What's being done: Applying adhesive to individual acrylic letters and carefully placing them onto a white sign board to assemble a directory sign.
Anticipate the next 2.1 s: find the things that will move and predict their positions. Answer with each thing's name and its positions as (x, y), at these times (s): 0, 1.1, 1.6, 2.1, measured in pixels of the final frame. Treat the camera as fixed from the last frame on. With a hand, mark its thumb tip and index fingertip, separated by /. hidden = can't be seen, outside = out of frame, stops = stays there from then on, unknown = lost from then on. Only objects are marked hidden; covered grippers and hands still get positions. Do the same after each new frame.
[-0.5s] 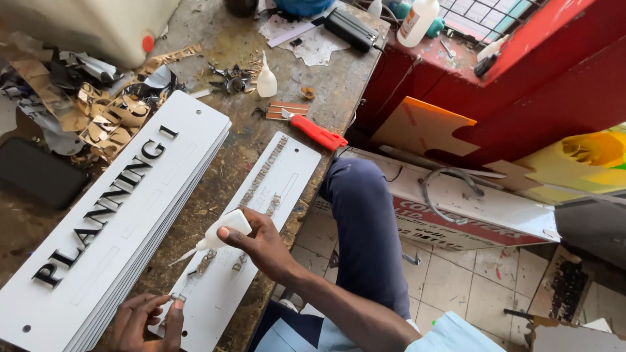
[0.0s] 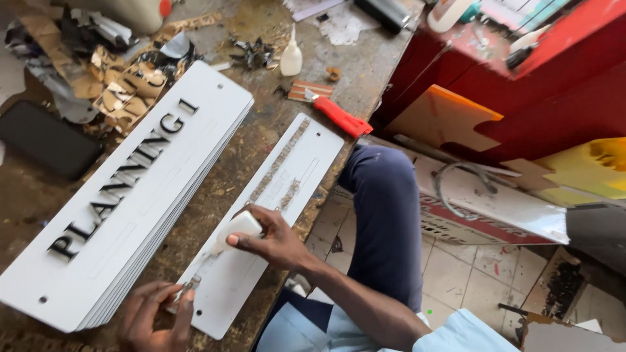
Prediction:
white glue bottle: (238, 230) (234, 244) (231, 247) (229, 247)
right hand: (230, 238)/(241, 238) (225, 254)/(229, 240) (222, 255)/(228, 240) (219, 254)/(225, 240)

